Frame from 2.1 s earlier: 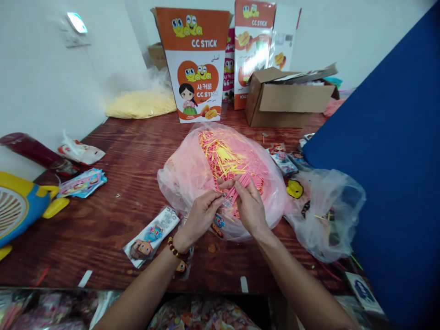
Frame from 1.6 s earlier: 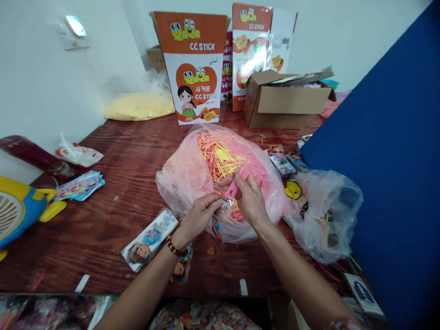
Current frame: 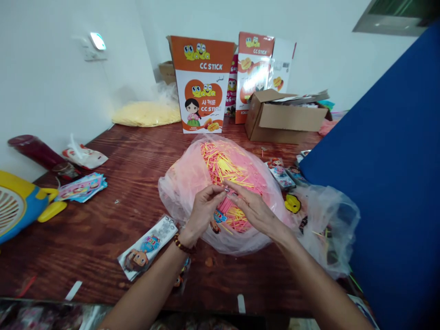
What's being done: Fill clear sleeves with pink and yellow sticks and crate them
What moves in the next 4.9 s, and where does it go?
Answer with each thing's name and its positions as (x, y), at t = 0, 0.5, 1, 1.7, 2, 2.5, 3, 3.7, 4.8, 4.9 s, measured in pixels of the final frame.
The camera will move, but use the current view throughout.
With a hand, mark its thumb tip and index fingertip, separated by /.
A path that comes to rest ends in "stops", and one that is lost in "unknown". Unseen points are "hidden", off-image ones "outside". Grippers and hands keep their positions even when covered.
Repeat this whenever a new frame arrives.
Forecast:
clear cartoon-printed sleeve: (221, 213) (221, 208) (210, 215) (180, 250) (182, 250) (185, 258) stops
clear cartoon-printed sleeve: (148, 247) (148, 247) (148, 247) (148, 247) (148, 247) (148, 247) (148, 247) (155, 242) (150, 245) (151, 245)
bunch of pink sticks: (225, 204) (223, 200) (213, 202) (182, 242) (185, 240) stops
left hand: (226, 194)/(227, 192) (219, 194)/(221, 191) (218, 209)/(215, 209) (182, 246)/(183, 245) (180, 247)/(180, 235) (157, 227)/(152, 219) (160, 222)/(156, 219) (161, 220)/(159, 222) (163, 221)/(154, 221) (163, 222)/(155, 221)
right hand: (233, 197)/(226, 183) (232, 196)/(233, 200) (216, 204)/(220, 203) (223, 187)/(221, 188) (223, 181)/(222, 184) (334, 205)/(328, 204) (327, 215)/(324, 213) (244, 202)/(243, 200) (327, 219)/(324, 217) (318, 215)/(314, 214)

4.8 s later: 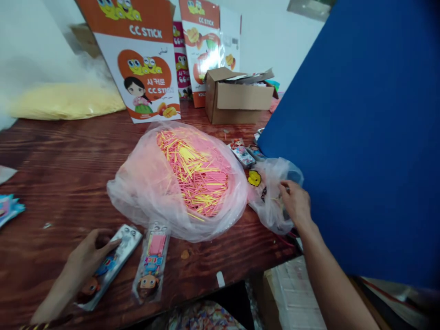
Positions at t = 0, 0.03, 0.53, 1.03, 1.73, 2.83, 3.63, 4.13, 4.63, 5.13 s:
clear cartoon-printed sleeve: (109, 264) (109, 264) (111, 261) (133, 251) (173, 231) (176, 230) (177, 201) (146, 217) (124, 254) (143, 261)
bunch of pink and yellow sticks: hidden hidden hidden hidden (215, 180) (198, 186) (191, 189) (170, 197) (147, 227) (157, 236)
right hand: (279, 184)/(277, 183) (272, 183)/(269, 182) (211, 183)/(210, 183) (214, 184)/(211, 185) (211, 179)/(212, 179) (193, 187)/(188, 185) (189, 167)/(177, 169) (183, 187)/(184, 185) (145, 234)/(154, 234) (156, 240)/(160, 249)

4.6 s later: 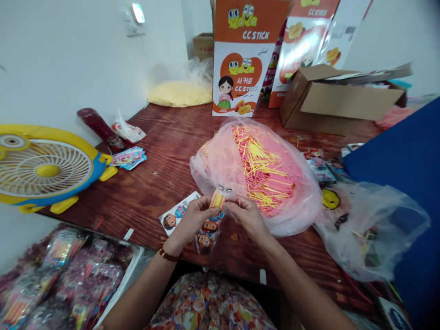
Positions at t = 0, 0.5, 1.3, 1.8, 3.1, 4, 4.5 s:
clear cartoon-printed sleeve: (216, 209) (214, 221) (229, 224) stops
clear cartoon-printed sleeve: hidden hidden hidden hidden hidden (239, 209) (216, 183)
bunch of pink and yellow sticks: (218, 200) (215, 210) (213, 216) stops
left hand: (222, 209)/(220, 207) (208, 218)/(209, 212) (191, 198)/(188, 195) (193, 197)/(189, 195) unknown
right hand: (225, 203)/(227, 206) (219, 213)/(219, 221) (278, 187)/(274, 186) (280, 185)/(277, 184) (280, 184)/(280, 184) (280, 183)/(276, 184) (274, 186)/(272, 188)

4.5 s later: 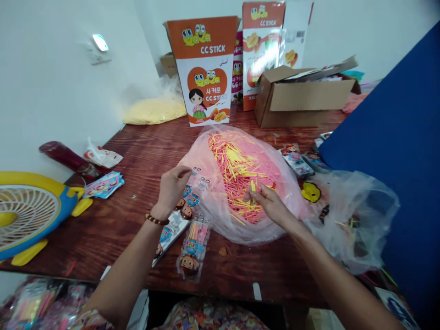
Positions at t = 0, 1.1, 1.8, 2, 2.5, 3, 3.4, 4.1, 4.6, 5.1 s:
clear cartoon-printed sleeve: (192, 199) (228, 227) (232, 222) (231, 220) (235, 212) (235, 207) (225, 209) (221, 213) (224, 218) (214, 229)
clear cartoon-printed sleeve: (186, 190) (192, 199) stops
bunch of pink and yellow sticks: (254, 187) (246, 193) (249, 191) (245, 191) (240, 200) (239, 199) (226, 197) (224, 201) (226, 203) (217, 217)
left hand: (192, 173)/(194, 173) (232, 212)/(228, 221) (234, 206)/(234, 213) (235, 204)/(236, 209) (240, 196)/(241, 197) (239, 195)/(239, 193) (232, 203)/(232, 203) (230, 209)/(227, 207) (233, 213)/(230, 212) (218, 224)/(218, 224)
right hand: (248, 192)/(249, 194) (241, 198)/(243, 200) (246, 191)/(239, 189) (241, 195)/(234, 185) (248, 185)/(238, 174) (250, 191)/(247, 193) (251, 193)/(250, 198) (243, 195)/(239, 194) (255, 182)/(255, 170) (234, 205)/(232, 202)

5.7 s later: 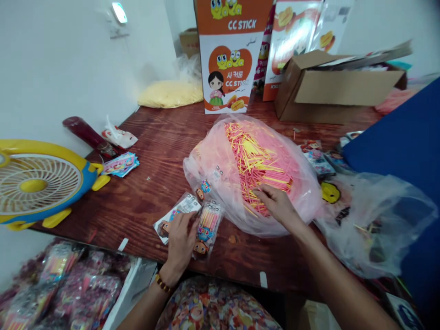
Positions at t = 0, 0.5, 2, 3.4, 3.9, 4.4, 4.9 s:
clear cartoon-printed sleeve: (207, 227) (207, 237) stops
clear cartoon-printed sleeve: (207, 185) (202, 184) (238, 213) (241, 213) (247, 209) (248, 203) (241, 200)
bunch of pink and yellow sticks: hidden hidden (278, 179) (291, 174) (268, 181) (254, 191) (247, 190)
left hand: (198, 217)/(199, 210) (206, 182)/(201, 173) (248, 193)/(243, 200) (247, 201)/(245, 211) (251, 193)/(248, 202) (252, 189)/(251, 193) (242, 186)/(245, 185)
right hand: (255, 191)/(256, 198) (280, 185)/(277, 185) (274, 180)/(275, 181) (280, 173)/(276, 171) (260, 179)/(255, 178) (263, 175)/(250, 173) (270, 165)/(252, 166)

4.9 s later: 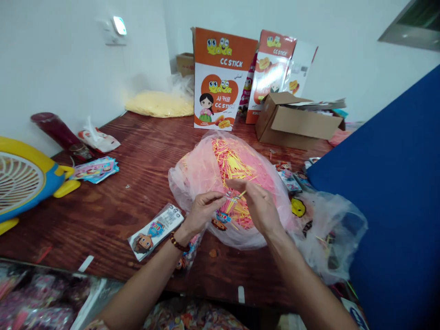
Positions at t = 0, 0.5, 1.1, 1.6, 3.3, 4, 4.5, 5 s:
clear cartoon-printed sleeve: (225, 212) (206, 208) (187, 224) (184, 243) (205, 245) stops
clear cartoon-printed sleeve: (155, 231) (155, 231) (155, 231) (155, 231) (154, 224) (211, 225) (222, 226) (224, 227)
bunch of pink and yellow sticks: (230, 204) (218, 202) (204, 207) (192, 227) (193, 228) hidden hidden hidden
left hand: (226, 199)/(228, 198) (215, 196)/(220, 196) (208, 214)/(208, 216) (188, 232)/(189, 229) (164, 199)/(159, 200) (224, 203)/(218, 208) (238, 206)/(234, 213) (242, 208)/(233, 217)
right hand: (251, 182)/(236, 182) (227, 200)/(229, 196) (212, 207)/(215, 209) (203, 224)/(203, 229) (254, 195)/(249, 195) (258, 183)/(255, 187) (258, 188)/(254, 189) (259, 186)/(256, 185)

